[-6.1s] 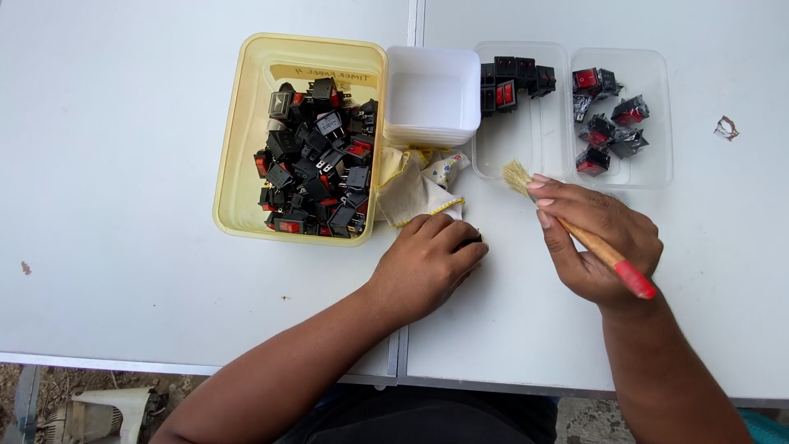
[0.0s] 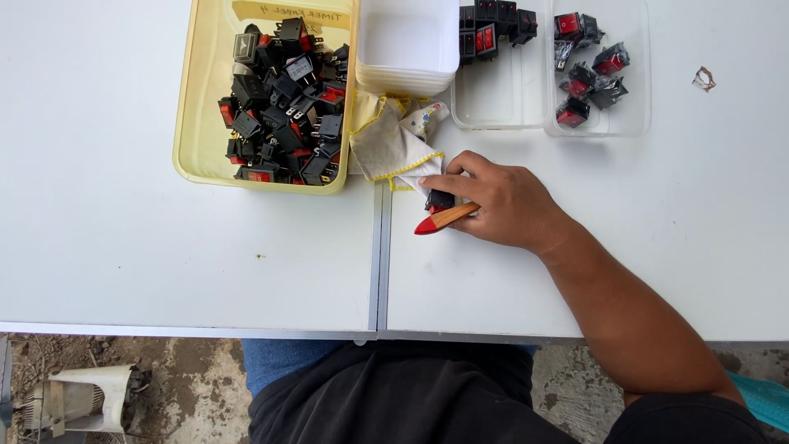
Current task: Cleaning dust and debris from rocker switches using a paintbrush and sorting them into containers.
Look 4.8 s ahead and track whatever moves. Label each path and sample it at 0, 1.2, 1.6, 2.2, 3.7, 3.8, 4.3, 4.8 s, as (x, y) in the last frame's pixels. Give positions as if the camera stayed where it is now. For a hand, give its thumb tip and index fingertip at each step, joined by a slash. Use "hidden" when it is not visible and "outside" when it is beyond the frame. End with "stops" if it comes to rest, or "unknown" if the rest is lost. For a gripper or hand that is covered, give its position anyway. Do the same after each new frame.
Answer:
wooden paintbrush with red tip: (466, 211) (474, 208) (468, 208) (504, 185) (551, 162) (567, 163) (565, 152) (549, 158)
black and red rocker switch: (440, 200) (445, 200) (440, 199) (464, 167) (440, 137) (441, 135) (444, 140) (445, 148)
right hand: (450, 220)/(425, 182) (449, 207)/(431, 180) (450, 210)/(426, 181) (447, 197)/(468, 136) (519, 134)/(504, 134) (528, 133)/(508, 136) (540, 123)/(522, 123) (524, 129)/(509, 130)

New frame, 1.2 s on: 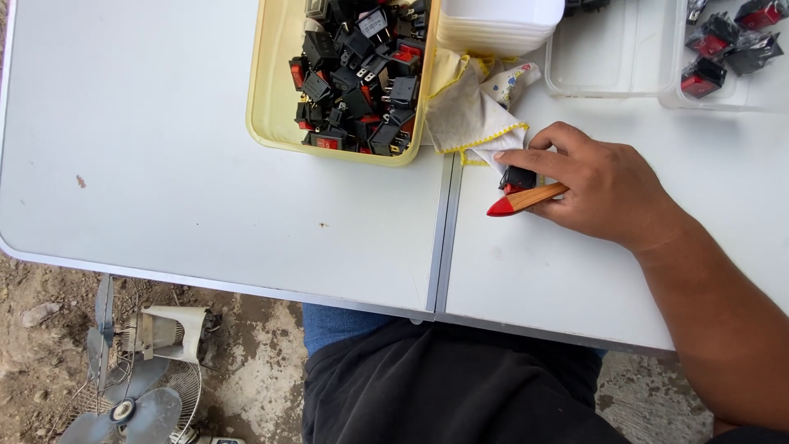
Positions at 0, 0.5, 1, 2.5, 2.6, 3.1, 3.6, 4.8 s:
wooden paintbrush with red tip: (551, 191) (544, 191) (597, 167) (666, 141) (690, 143) (688, 130) (663, 136) (661, 165)
black and red rocker switch: (518, 180) (512, 178) (548, 143) (522, 106) (523, 105) (526, 110) (527, 120) (521, 122)
right hand: (521, 188)/(504, 156) (521, 192)/(498, 158) (523, 177)/(560, 106) (626, 105)/(606, 105) (641, 104)/(610, 107) (658, 91)/(631, 91) (634, 99)/(612, 99) (635, 120)/(595, 129)

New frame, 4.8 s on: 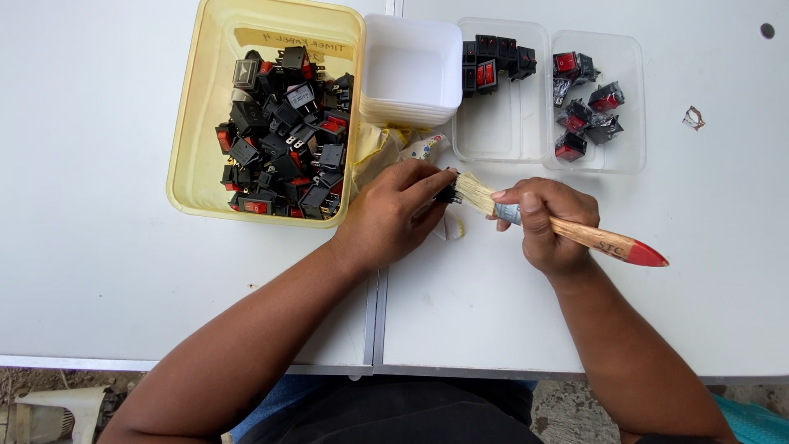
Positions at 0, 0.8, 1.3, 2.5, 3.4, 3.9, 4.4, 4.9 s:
wooden paintbrush with red tip: (558, 226) (587, 213) (590, 204) (571, 223) (572, 227) (582, 231) (586, 220) (574, 214)
right hand: (535, 191)/(507, 195) (567, 176)/(529, 178) (578, 172)/(545, 169) (546, 190)/(516, 195) (543, 196)/(510, 204) (554, 194)/(517, 205) (574, 187)/(530, 196) (548, 182)/(523, 193)

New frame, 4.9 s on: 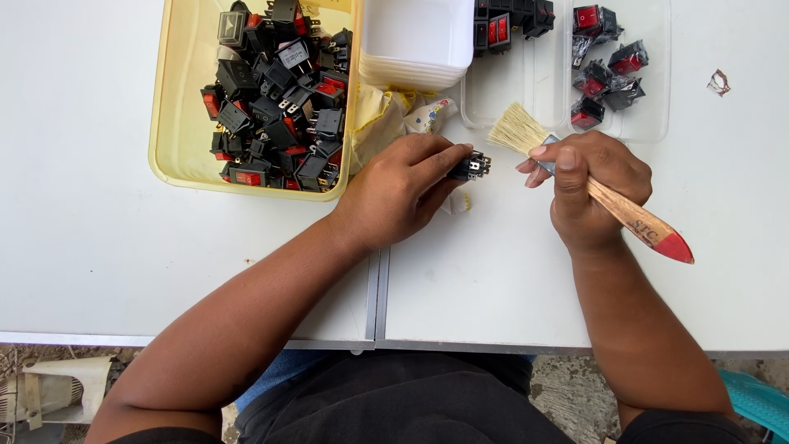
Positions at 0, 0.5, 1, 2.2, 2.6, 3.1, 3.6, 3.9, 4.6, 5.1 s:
wooden paintbrush with red tip: (592, 187) (605, 208) (597, 214) (621, 183) (605, 201) (610, 191) (618, 169) (627, 182) (537, 199) (485, 216)
black and red rocker switch: (470, 165) (466, 162) (467, 162) (459, 136) (468, 148) (468, 153) (471, 153) (471, 151) (465, 145) (458, 188)
left hand: (459, 179)/(467, 148) (458, 177)/(463, 146) (460, 179)/(463, 147) (453, 150)/(462, 127) (459, 156)/(471, 155) (462, 160)/(471, 149) (463, 161)/(470, 147) (465, 157)/(473, 143) (460, 150)/(464, 142) (456, 155)/(448, 187)
right hand: (566, 152)/(537, 164) (556, 175)/(525, 205) (552, 180)/(519, 202) (649, 173)/(593, 123) (596, 204)/(563, 157) (615, 151)/(552, 179) (618, 133)/(565, 162) (622, 138)/(564, 169) (492, 174)/(492, 157) (473, 187)/(449, 169)

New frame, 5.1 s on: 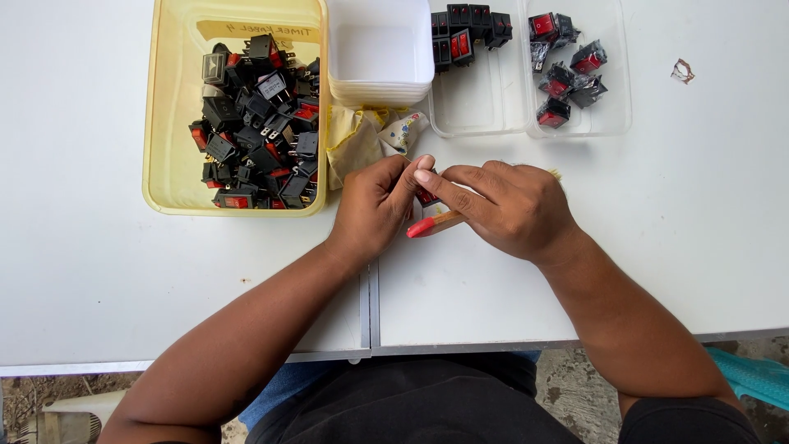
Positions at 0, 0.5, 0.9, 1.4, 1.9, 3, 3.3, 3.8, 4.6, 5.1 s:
wooden paintbrush with red tip: (456, 217) (529, 157) (527, 56) (503, 37) (494, 41) (418, 55) (262, 169) (269, 193) (519, 155) (531, 177)
black and red rocker switch: (427, 192) (498, 126) (498, 56) (482, 45) (475, 50) (479, 40) stops
black and red rocker switch: hidden hidden hidden hidden hidden hidden hidden hidden (458, 136) (438, 154)
left hand: (425, 162)/(423, 193) (410, 151)/(420, 187) (429, 169)/(406, 201) (432, 170)/(408, 199) (432, 172)/(409, 200) (434, 173)/(410, 198) (428, 176)/(408, 204) (425, 175)/(407, 202) (428, 178)/(426, 116) (441, 176)/(435, 129)
right hand: (444, 190)/(416, 175) (491, 147)/(502, 109) (497, 72)/(501, 36) (484, 57)/(487, 28) (472, 65)/(474, 28) (405, 49)/(392, 46) (314, 138)/(303, 153) (303, 177)/(281, 187) (464, 158)/(464, 113) (494, 167)/(484, 130)

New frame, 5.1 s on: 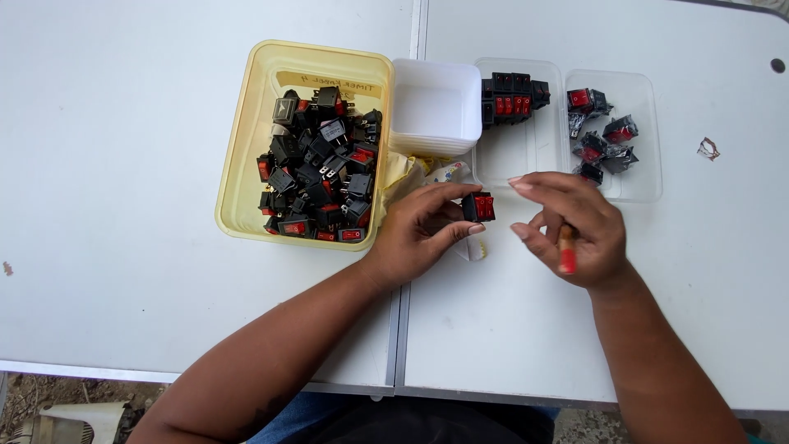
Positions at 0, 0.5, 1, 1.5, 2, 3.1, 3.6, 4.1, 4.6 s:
wooden paintbrush with red tip: (566, 237) (594, 201) (578, 215) (573, 219) (568, 228) (546, 250) (567, 256) (559, 240) (570, 254)
black and red rocker switch: (478, 207) (461, 187) (467, 199) (464, 197) (462, 200) (463, 206) stops
left hand: (479, 227)/(477, 184) (465, 204)/(461, 164) (467, 213)/(468, 175) (462, 209)/(461, 170) (460, 210)/(462, 173) (466, 217)/(462, 180) (465, 218)/(462, 185) (463, 216)/(464, 185) (459, 217)/(465, 187)
right hand: (530, 223)/(523, 189) (570, 192)/(568, 165) (546, 196)/(531, 189) (538, 196)/(519, 193) (532, 198)/(519, 198) (511, 230)/(503, 218) (529, 224)/(514, 223) (522, 211)/(510, 220) (528, 220)/(518, 233)

